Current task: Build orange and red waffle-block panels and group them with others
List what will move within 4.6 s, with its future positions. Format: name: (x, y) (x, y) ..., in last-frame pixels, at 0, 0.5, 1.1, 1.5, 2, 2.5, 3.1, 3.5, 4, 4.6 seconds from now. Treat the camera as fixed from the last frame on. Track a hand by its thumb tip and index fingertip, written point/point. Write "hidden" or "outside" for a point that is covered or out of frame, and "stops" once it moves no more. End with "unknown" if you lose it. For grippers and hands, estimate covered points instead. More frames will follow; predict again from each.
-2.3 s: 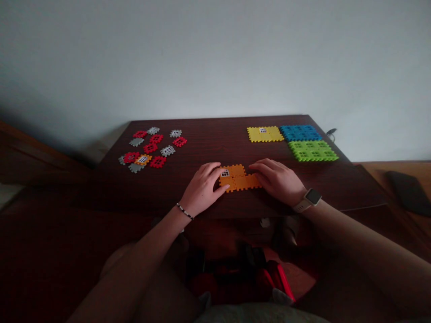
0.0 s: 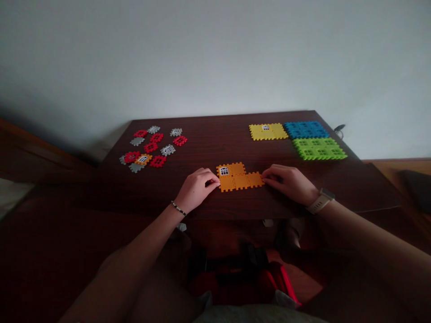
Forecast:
left hand: (217, 182)/(217, 186) (217, 182)/(217, 186) (217, 181)/(219, 182) (233, 193)/(235, 187) (233, 193)/(235, 187) (231, 196)/(235, 188) (232, 198)/(237, 192) (232, 197)/(237, 192) (230, 195)/(234, 192) (232, 198)/(234, 187)
right hand: (264, 180)/(263, 181) (264, 179)/(262, 180) (266, 177)/(264, 178) (254, 187)/(248, 184) (250, 192)/(245, 184) (248, 197)/(240, 189) (242, 195)/(238, 177) (243, 191)/(235, 177) (245, 193)/(235, 177) (240, 191)/(227, 179)

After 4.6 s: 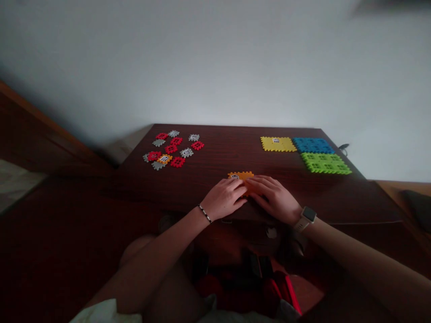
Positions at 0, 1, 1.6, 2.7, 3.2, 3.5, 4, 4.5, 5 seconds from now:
orange waffle tile with white window: (164, 160) (164, 160) (164, 160) (164, 160) (164, 159) (157, 157) (180, 155) (249, 151) (269, 168)
left hand: (245, 200)/(247, 191) (245, 193)/(242, 175) (248, 195)/(247, 172) (243, 194)/(247, 177) unknown
right hand: (253, 194)/(243, 182) (224, 171)/(212, 154) (182, 163)/(174, 142) (161, 165)/(164, 144) (163, 163)/(164, 144) (164, 161)/(156, 136) (190, 162)/(186, 124) (253, 160)/(267, 123) (274, 176)/(283, 148)

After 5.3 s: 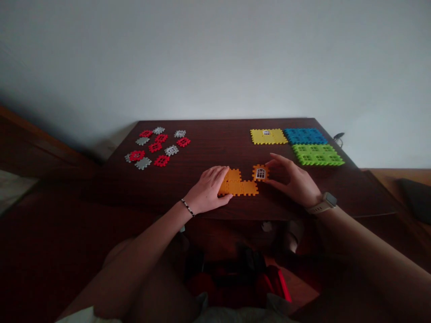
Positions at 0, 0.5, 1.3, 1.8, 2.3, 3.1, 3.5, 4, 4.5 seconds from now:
orange waffle tile with white window: (261, 173) (258, 175) (252, 175) (250, 176) (249, 176) (249, 177) (249, 175) (246, 172) (247, 171)
right hand: (266, 180)/(270, 154) (264, 182)/(262, 160) (261, 179)/(253, 160) (260, 180)/(250, 161) (259, 179)/(248, 161) (261, 177)/(249, 164) (259, 179)/(246, 168) (255, 177)/(248, 160) (252, 177)/(249, 154)

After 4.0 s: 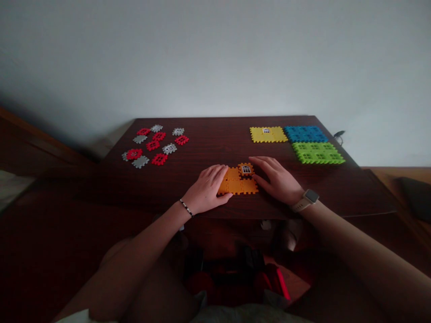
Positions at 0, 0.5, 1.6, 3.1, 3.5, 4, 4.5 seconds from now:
right hand: (255, 176)/(248, 159) (252, 176)/(249, 153) (254, 177)/(244, 161) (255, 174)/(244, 172) stops

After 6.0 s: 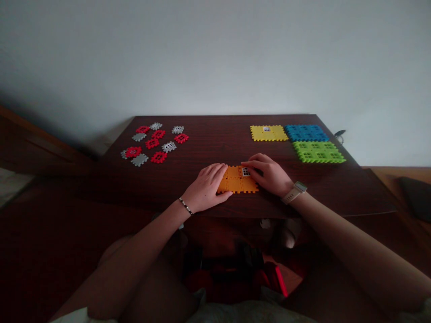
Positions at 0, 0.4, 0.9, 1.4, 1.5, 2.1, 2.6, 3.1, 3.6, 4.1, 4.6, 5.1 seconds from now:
right hand: (248, 169)/(239, 165) (243, 174)/(239, 166) (243, 173)/(239, 167) (242, 173)/(239, 167) (242, 173)/(238, 165) (258, 174)/(255, 175) (259, 179)/(256, 181) (256, 179)/(253, 183) (257, 182)/(253, 184) (255, 184)/(246, 180) (246, 180)/(239, 178) (241, 168)/(236, 167)

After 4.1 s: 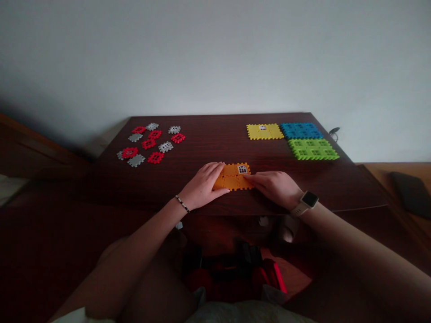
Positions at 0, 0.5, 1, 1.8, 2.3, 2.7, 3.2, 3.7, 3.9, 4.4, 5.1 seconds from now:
left hand: (230, 190)/(228, 165) (230, 190)/(228, 165) (229, 188)/(227, 165) (229, 188)/(227, 163) (229, 188)/(227, 163) (228, 187)/(226, 163) (222, 186)/(226, 161) (227, 188)/(226, 161) (230, 193)/(227, 163) (230, 190)/(231, 171) (229, 192)/(231, 192)
right hand: (252, 182)/(243, 178) (243, 178)/(236, 177) (238, 166)/(233, 165) (255, 176)/(247, 172) (245, 178)/(239, 173) (232, 183)/(226, 177) (218, 185)/(221, 189) (220, 184)/(221, 187) (232, 186)/(226, 166) (239, 188)/(231, 170) (245, 190)/(233, 185)

